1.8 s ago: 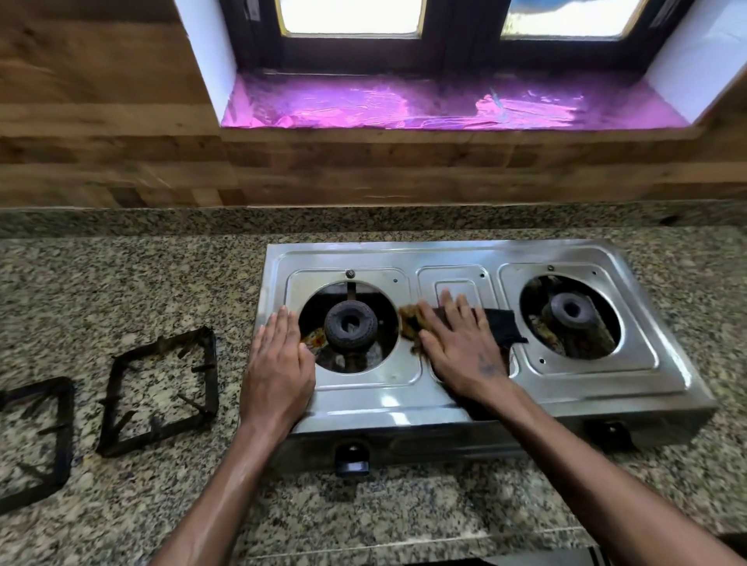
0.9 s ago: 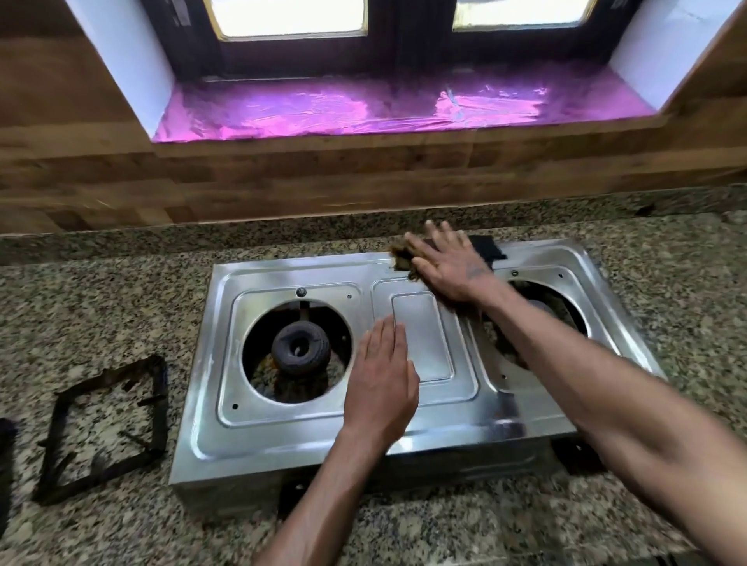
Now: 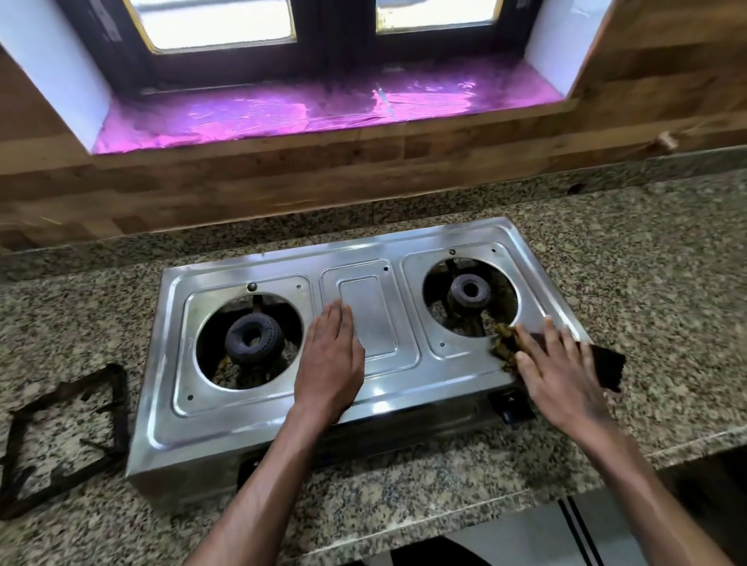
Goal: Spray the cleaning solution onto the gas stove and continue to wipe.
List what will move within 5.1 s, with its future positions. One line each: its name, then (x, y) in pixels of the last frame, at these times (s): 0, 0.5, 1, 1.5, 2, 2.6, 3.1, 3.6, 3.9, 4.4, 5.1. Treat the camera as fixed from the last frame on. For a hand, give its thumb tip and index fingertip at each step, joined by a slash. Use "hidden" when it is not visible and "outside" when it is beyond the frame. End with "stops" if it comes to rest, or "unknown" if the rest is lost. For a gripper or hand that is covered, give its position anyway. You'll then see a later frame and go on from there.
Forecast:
olive and black cleaning cloth: (556, 356) (471, 372) (521, 359) (557, 318) (545, 294) (470, 380) (536, 354) (501, 238) (401, 262) (395, 292) (436, 361)
left hand: (355, 335)/(345, 302) (354, 337)/(344, 304) (354, 338)/(345, 304) (353, 338)/(344, 306) (354, 339)/(346, 306) (355, 338)/(346, 305) (355, 341)/(346, 307) (355, 338)/(347, 304) (353, 339)/(345, 306) (351, 335)/(339, 303) (324, 374)/(321, 335)
right hand: (523, 353)/(523, 321) (438, 382)/(426, 343) (487, 354)/(482, 321) (537, 310)/(546, 285) (524, 290)/(533, 267) (434, 388)/(430, 349) (506, 349)/(509, 319) (480, 234)/(489, 217) (369, 267)/(366, 241) (378, 295)/(379, 266) (399, 374)/(393, 332)

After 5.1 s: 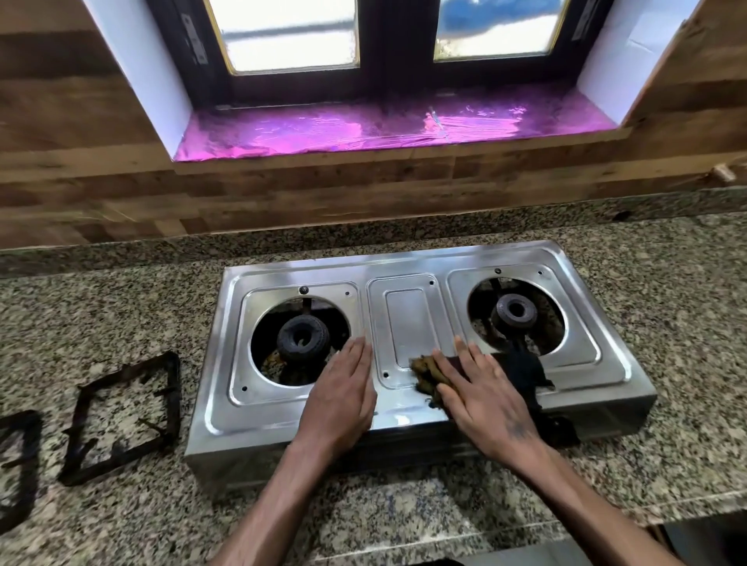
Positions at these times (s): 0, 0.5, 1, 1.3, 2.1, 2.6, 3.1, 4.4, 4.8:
olive and black cleaning cloth: (481, 375) (419, 381) (373, 388) (278, 412) (238, 314) (241, 320) (284, 275) (363, 369) (375, 371)
left hand: (370, 378)/(367, 340) (347, 363)/(346, 330) (405, 389)/(402, 359) (313, 401)/(305, 362) (259, 301)/(245, 274) (255, 332)/(254, 300) (302, 275)/(309, 251) (386, 382)/(394, 344) (403, 380)/(409, 342)
right hand: (444, 384)/(438, 343) (379, 390)/(378, 347) (455, 357)/(444, 337) (405, 360)/(397, 346) (408, 356)/(399, 345) (407, 354)/(398, 345) (408, 350)/(406, 325) (433, 337)/(428, 322) (442, 338)/(437, 320)

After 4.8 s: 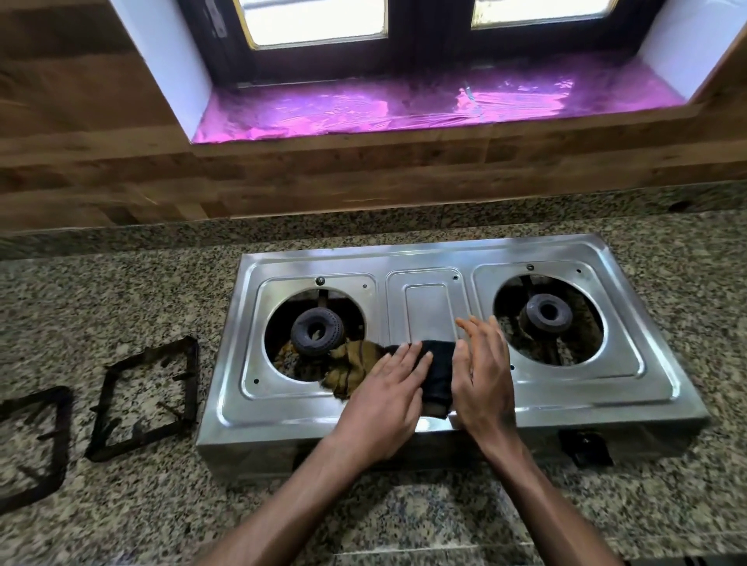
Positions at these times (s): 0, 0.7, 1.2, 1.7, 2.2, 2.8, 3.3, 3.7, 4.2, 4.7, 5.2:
olive and black cleaning cloth: (390, 372) (400, 373) (443, 348) (429, 297) (375, 256) (225, 382) (235, 354) (232, 357) (370, 407) (422, 365) (447, 319)
left hand: (420, 384)/(429, 343) (386, 369)/(410, 344) (277, 349)/(257, 317) (259, 355)/(241, 320) (256, 354)/(238, 322) (108, 368)/(129, 333) (152, 349)/(180, 328) (143, 363)/(170, 338) (264, 345)/(244, 319) (268, 353)/(243, 321) (391, 333)/(376, 297)
right hand: (464, 341)/(460, 321) (423, 361)/(424, 327) (425, 356)/(429, 317) (420, 308)/(412, 280) (346, 259)/(346, 235) (202, 408)/(190, 381) (227, 376)/(229, 337) (225, 377)/(226, 339) (351, 431)/(339, 390) (402, 379)/(395, 338) (422, 327)/(419, 294)

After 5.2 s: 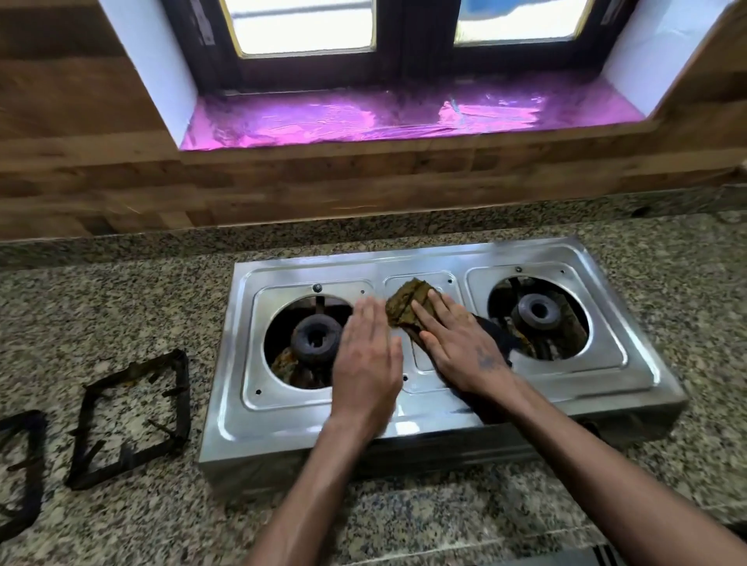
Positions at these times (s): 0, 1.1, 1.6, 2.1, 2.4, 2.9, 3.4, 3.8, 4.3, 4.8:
olive and black cleaning cloth: (446, 321) (627, 354) (517, 391) (529, 380) (510, 380) (521, 365) (489, 353) (450, 340) (459, 334) (443, 307)
left hand: (395, 336)/(377, 301) (416, 346)/(393, 315) (416, 345)/(394, 314) (417, 344)/(395, 312) (416, 345)/(393, 313) (416, 344)/(395, 312) (415, 359)/(401, 322) (394, 379)/(389, 343) (389, 381)/(385, 346) (385, 377)/(381, 342)
right hand: (422, 330)/(417, 298) (607, 359)/(603, 326) (501, 408)/(484, 365) (518, 398)/(502, 356) (495, 398)/(479, 356) (501, 375)/(493, 336) (463, 363)/(465, 324) (428, 353)/(429, 314) (444, 344)/(442, 308) (420, 313)/(425, 281)

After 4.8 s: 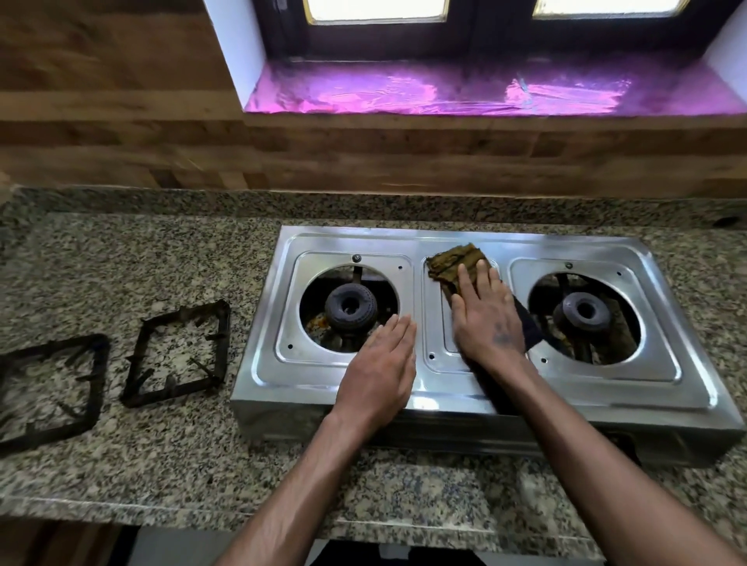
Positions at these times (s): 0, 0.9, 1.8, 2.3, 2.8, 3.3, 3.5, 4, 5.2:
olive and black cleaning cloth: (481, 293) (410, 278) (430, 342) (294, 353) (439, 358) (412, 272) (452, 293) (454, 306) (474, 265)
left hand: (411, 351)/(412, 318) (290, 329)/(279, 297) (293, 332)/(280, 300) (199, 314)/(211, 292) (284, 326)/(264, 296) (287, 333)/(276, 300) (288, 334)/(277, 298) (289, 332)/(278, 298) (428, 351)/(425, 318)
right hand: (456, 295)/(466, 264) (394, 287)/(390, 258) (402, 351)/(402, 314) (265, 382)/(254, 349) (420, 373)/(414, 335) (391, 279)/(390, 251) (432, 300)/(431, 269) (434, 314)/(433, 281) (462, 270)/(461, 241)

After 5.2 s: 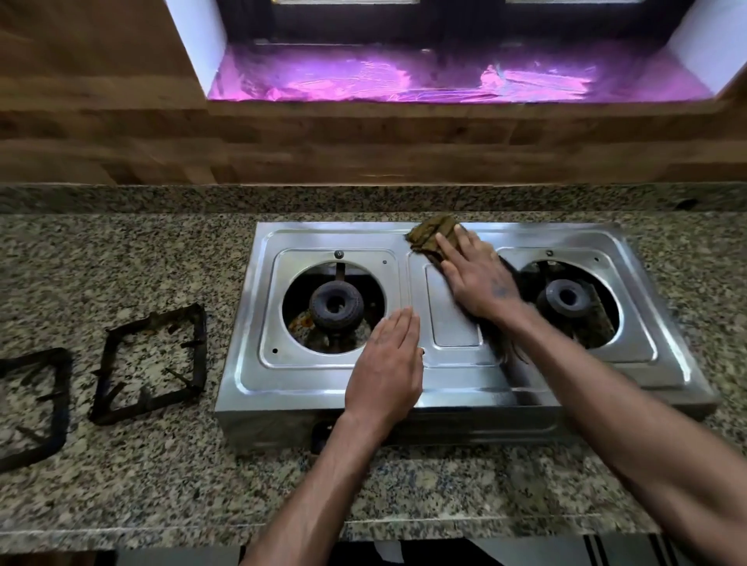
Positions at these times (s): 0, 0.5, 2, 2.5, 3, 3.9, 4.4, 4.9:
olive and black cleaning cloth: (458, 257) (488, 248) (500, 295) (534, 360) (460, 361) (408, 351) (301, 366) (296, 364)
left hand: (418, 348)/(413, 313) (418, 347)/(414, 312) (417, 346)/(415, 309) (417, 346)/(415, 311) (302, 360)/(282, 323) (282, 360)/(269, 319) (241, 355)/(244, 322) (223, 368)/(222, 340)
right hand: (446, 262)/(444, 233) (471, 243)/(470, 218) (485, 305)/(481, 274) (516, 374)/(499, 334) (432, 375)/(427, 336) (375, 356)/(384, 319) (259, 392)/(257, 352) (257, 418)/(252, 351)

